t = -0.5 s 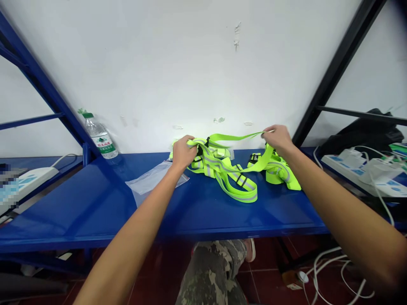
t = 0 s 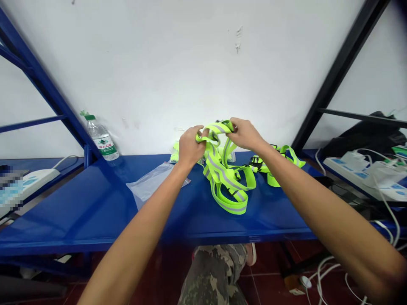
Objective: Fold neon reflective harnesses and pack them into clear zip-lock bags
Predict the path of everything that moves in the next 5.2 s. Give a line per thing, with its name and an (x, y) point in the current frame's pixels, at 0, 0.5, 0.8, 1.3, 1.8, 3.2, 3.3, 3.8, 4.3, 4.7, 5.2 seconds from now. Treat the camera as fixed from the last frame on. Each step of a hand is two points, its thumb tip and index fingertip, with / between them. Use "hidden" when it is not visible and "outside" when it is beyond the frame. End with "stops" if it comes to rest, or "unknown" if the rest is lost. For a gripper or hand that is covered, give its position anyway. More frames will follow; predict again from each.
neon yellow reflective harness with black buckle: (223, 165) (223, 164) (226, 174) (231, 176) (234, 179) (224, 162) (225, 162) (227, 171) (230, 172) (224, 172) (221, 171)
left hand: (205, 133)/(206, 130) (189, 131)/(187, 142) (199, 142)/(196, 136) (215, 169)/(210, 155) (229, 169)/(231, 163) (173, 98)/(165, 89) (182, 102)/(174, 92) (225, 147)/(223, 142) (229, 167)/(231, 149) (225, 162)/(216, 145) (216, 160)/(214, 153)

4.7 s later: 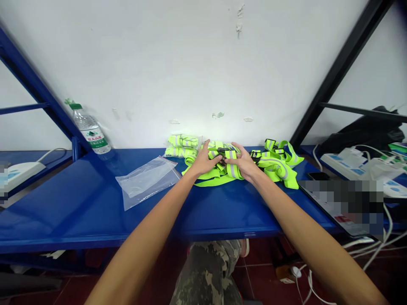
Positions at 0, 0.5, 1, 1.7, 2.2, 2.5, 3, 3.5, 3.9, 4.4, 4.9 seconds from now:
left hand: (221, 157)/(212, 139) (212, 155)/(210, 148) (210, 152)/(211, 148) (207, 149)/(207, 145) (208, 150)/(207, 146) (210, 150)/(209, 146) stops
right hand: (225, 161)/(230, 143) (229, 154)/(232, 156) (228, 162)/(229, 149) (227, 161)/(229, 147) (226, 161)/(228, 147) (225, 161)/(228, 147) (225, 161)/(228, 147) (224, 162)/(227, 147) stops

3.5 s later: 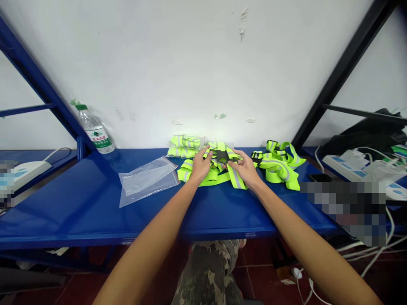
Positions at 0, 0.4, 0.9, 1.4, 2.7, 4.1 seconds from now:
neon yellow reflective harness with black buckle: (218, 167) (217, 167) (217, 167) (218, 167) (224, 157) (219, 169)
left hand: (212, 151)/(211, 145) (213, 152)/(211, 145) (213, 151)/(213, 145) (212, 150)/(214, 146) (196, 146)/(201, 128) (221, 148)/(220, 126)
right hand: (226, 163)/(229, 148) (227, 163)/(229, 151) (225, 163)/(227, 151) (224, 164)/(227, 150) (255, 150)/(259, 129) (224, 156)/(221, 155)

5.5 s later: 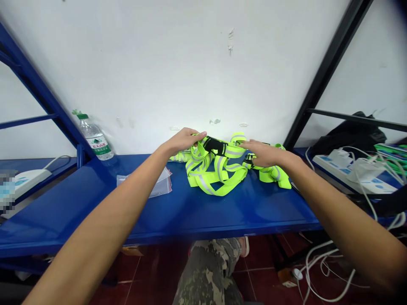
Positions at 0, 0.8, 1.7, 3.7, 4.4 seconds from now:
neon yellow reflective harness with black buckle: (217, 164) (216, 168) (217, 172) (222, 137) (201, 145)
left hand: (209, 134)/(202, 147) (217, 137)/(211, 149) (195, 135)/(191, 142) unknown
right hand: (251, 158)/(237, 147) (228, 156)/(228, 152) (241, 156)/(242, 151) (228, 110)/(229, 111) (239, 157)/(240, 156)

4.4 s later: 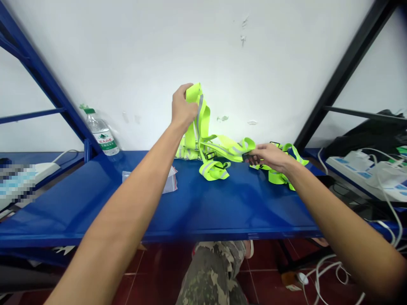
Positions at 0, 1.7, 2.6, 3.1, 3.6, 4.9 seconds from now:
neon yellow reflective harness with black buckle: (209, 142) (223, 146) (215, 130) (211, 153) (221, 168) (215, 151)
left hand: (201, 103)/(198, 88) (232, 138)/(231, 123) (223, 83)/(221, 9) (216, 113)/(211, 90) unknown
right hand: (248, 156)/(249, 155) (237, 107)/(236, 89) (215, 164)/(214, 157) (217, 156)/(217, 159) (224, 150)/(234, 155) (259, 128)/(258, 131)

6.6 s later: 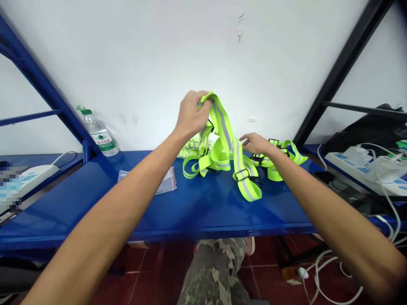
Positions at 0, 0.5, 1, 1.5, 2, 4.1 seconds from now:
neon yellow reflective harness with black buckle: (221, 148) (218, 138) (233, 128) (231, 138) (230, 132) (220, 144)
right hand: (239, 147)/(238, 140) (224, 117)/(227, 121) (237, 101)/(246, 99) (261, 81)/(264, 81) (250, 83)/(256, 64) (242, 110)/(239, 119)

